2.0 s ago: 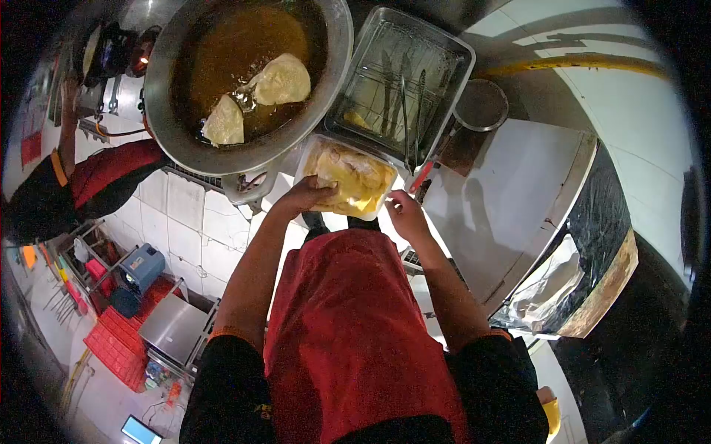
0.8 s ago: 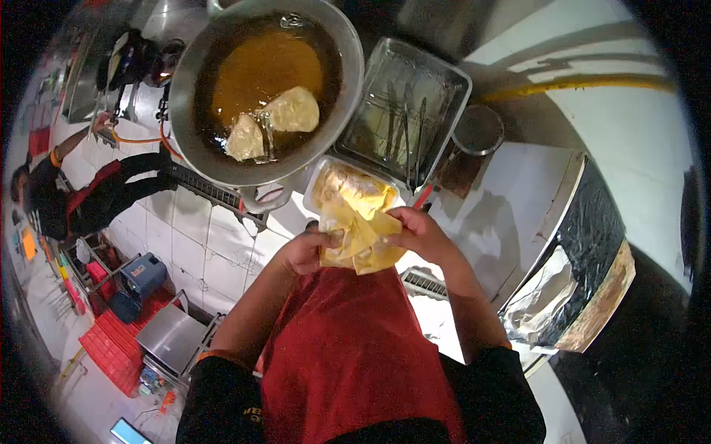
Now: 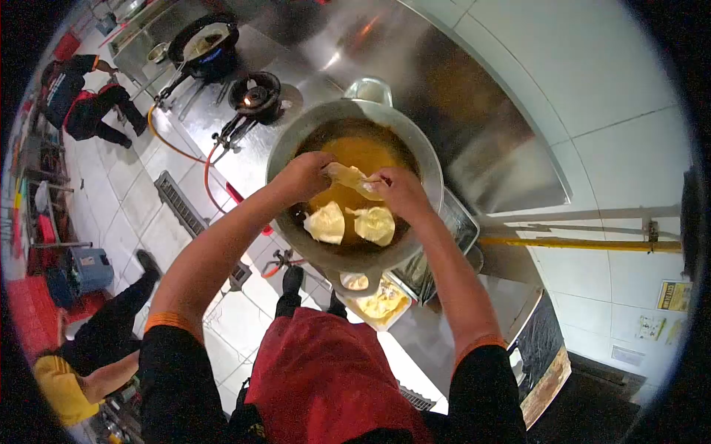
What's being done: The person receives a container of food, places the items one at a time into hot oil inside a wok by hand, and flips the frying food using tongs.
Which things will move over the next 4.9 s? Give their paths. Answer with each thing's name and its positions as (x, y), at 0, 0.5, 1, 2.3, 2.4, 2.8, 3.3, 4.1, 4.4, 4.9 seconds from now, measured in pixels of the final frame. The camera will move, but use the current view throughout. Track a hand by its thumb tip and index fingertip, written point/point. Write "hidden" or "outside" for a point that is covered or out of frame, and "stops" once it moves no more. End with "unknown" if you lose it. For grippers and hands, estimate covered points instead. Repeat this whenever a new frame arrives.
metal tongs: hidden hidden hidden (440, 307) (441, 311) (435, 297) (426, 281) (430, 233) (384, 184) (348, 169)
clump of yellow dumplings: (351, 179) (343, 165) (358, 180) stops
left hand: (329, 178)/(335, 165) (319, 169)/(328, 153) (95, 277)/(96, 274) (374, 287)/(362, 268) (371, 282)/(359, 264) (381, 288)/(361, 262) (381, 290)/(367, 265) (302, 314)/(294, 304) (232, 366)/(226, 367) (207, 341)/(204, 339)
right hand: (374, 184)/(378, 180) (367, 175)/(364, 168) (464, 296)/(464, 293) (439, 335)/(441, 333) (439, 337)/(440, 336) (432, 323)/(435, 322) (425, 307)/(437, 299) (450, 272)/(456, 264) (402, 211)/(410, 204) (362, 195)/(375, 189)

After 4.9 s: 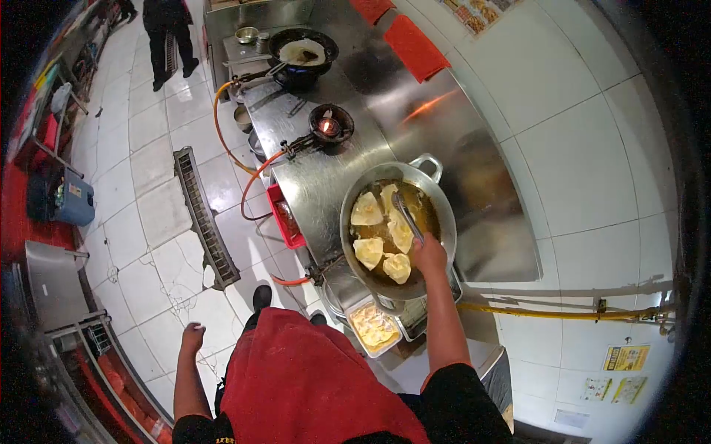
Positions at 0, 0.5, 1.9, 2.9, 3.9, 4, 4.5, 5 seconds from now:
metal tongs: (408, 218) (409, 216) (438, 231) (430, 257) (434, 255) (428, 245) (440, 261) (437, 250)
clump of yellow dumplings: (400, 231) (400, 231) (400, 231) (419, 243) (423, 245) (420, 237) (424, 229) (423, 227)
left hand: (204, 325)/(198, 323) (191, 323)/(186, 321) (218, 348)/(212, 343) (227, 355)/(219, 350) (224, 361)/(215, 357) (224, 361)/(216, 357) (223, 359)/(216, 354) (221, 354)/(214, 348)
right hand: (416, 239)/(423, 238) (419, 236)/(426, 235) (444, 250)/(449, 245) (439, 276)/(443, 273) (443, 271)/(447, 266) (439, 264)/(443, 259) (451, 278)/(455, 274) (448, 269)/(450, 264)

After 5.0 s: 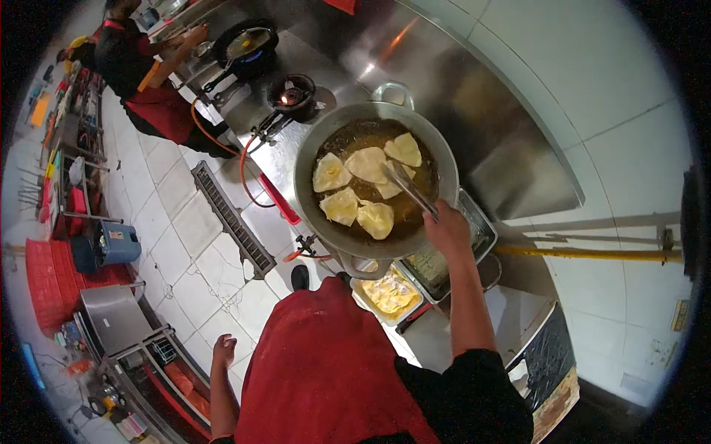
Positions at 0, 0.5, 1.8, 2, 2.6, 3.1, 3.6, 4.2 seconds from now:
metal tongs: (410, 190) (424, 205) (426, 211) (430, 211) (439, 206) (398, 199) (428, 204) (428, 227)
clump of yellow dumplings: (370, 165) (366, 178) (366, 178) (366, 178) (366, 178) (369, 178) (379, 178) (379, 178)
left hand: (234, 337)/(230, 334) (238, 347)/(234, 345) (241, 345)/(236, 342) (238, 341)/(233, 338) (242, 350)/(237, 346) (241, 346)/(236, 342) (242, 347)/(236, 344) (239, 327)/(234, 322)
right hand: (429, 212)/(437, 204) (443, 224)/(453, 215) (447, 235)/(454, 228) (453, 233)/(460, 223) (464, 226)/(470, 221) (420, 220)/(429, 210) (446, 224)/(453, 219) (446, 247)/(455, 236)

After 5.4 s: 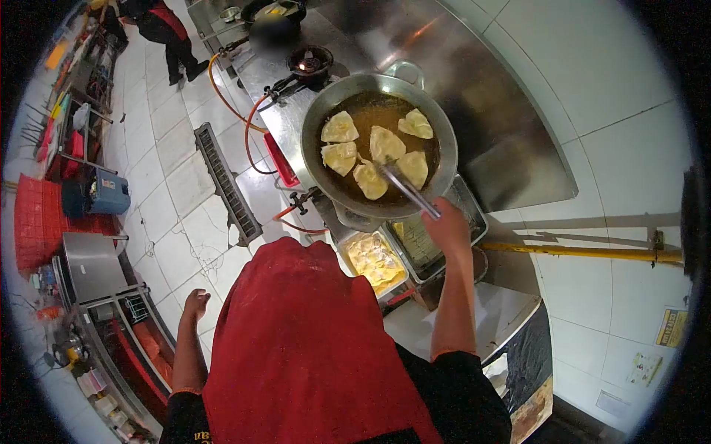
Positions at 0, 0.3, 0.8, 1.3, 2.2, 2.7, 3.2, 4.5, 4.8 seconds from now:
metal tongs: (408, 191) (395, 199) (398, 198) (368, 173) (407, 168) (421, 189) (420, 195) (428, 195) (459, 240)
left hand: (208, 292)/(204, 289) (211, 297)/(207, 293) (210, 281)/(206, 278) (203, 297)/(202, 303) (187, 269)/(186, 264) (190, 234)/(189, 228) (193, 250)/(192, 246) (197, 284)/(198, 278) (211, 244)/(211, 242)
right hand: (426, 210)/(435, 202) (412, 217)/(422, 209) (406, 214)/(417, 211) (354, 189)/(371, 186) (407, 181)/(420, 184) (429, 204)/(440, 205) (431, 211)/(442, 210) (415, 221)/(433, 224) (442, 269)/(452, 273)

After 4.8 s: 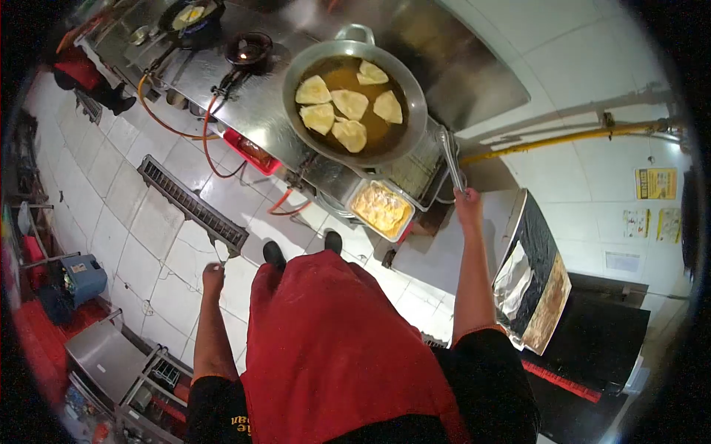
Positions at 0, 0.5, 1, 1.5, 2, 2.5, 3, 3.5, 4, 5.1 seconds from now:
metal tongs: (451, 161) (424, 177) (417, 171) stops
left hand: (222, 264)/(220, 262) (375, 222)/(370, 204) (379, 198)/(371, 184) (378, 200)/(369, 182) (371, 200)/(358, 185) (384, 194)/(379, 190) (388, 196)/(385, 193) (381, 195)/(370, 188) (382, 201)/(375, 189) (394, 211)/(392, 215)
right hand: (454, 187)/(460, 188) (436, 193)/(442, 193) (404, 209)/(407, 203) (402, 210)/(408, 201) (398, 216)/(410, 211) (402, 219)/(401, 219) (399, 220)/(400, 219) (400, 221)/(400, 219) (399, 223)/(400, 220) (404, 221)/(403, 226)

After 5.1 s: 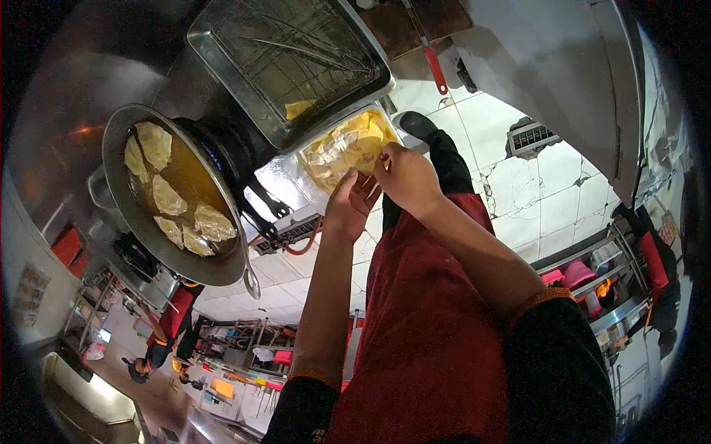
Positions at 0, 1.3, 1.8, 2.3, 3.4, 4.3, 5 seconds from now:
metal tongs: (314, 49) (314, 49) (314, 49) (314, 49) (106, 83) (178, 236) (179, 237)
small floury dumpling: (372, 159) (257, 227) (164, 222) (164, 222) (164, 222) (187, 229) (177, 228)
left hand: (352, 168)/(362, 161) (326, 273)/(334, 252) (394, 309)/(396, 309) (300, 312)/(308, 308) (351, 313)/(353, 312) (372, 280)/(374, 279) (338, 286)/(342, 285)
right hand: (380, 160)/(392, 157) (239, 246)/(236, 228) (164, 255)/(157, 240) (334, 94)/(338, 72) (106, 117)/(127, 66) (180, 272)/(175, 251) (185, 272)/(182, 254)

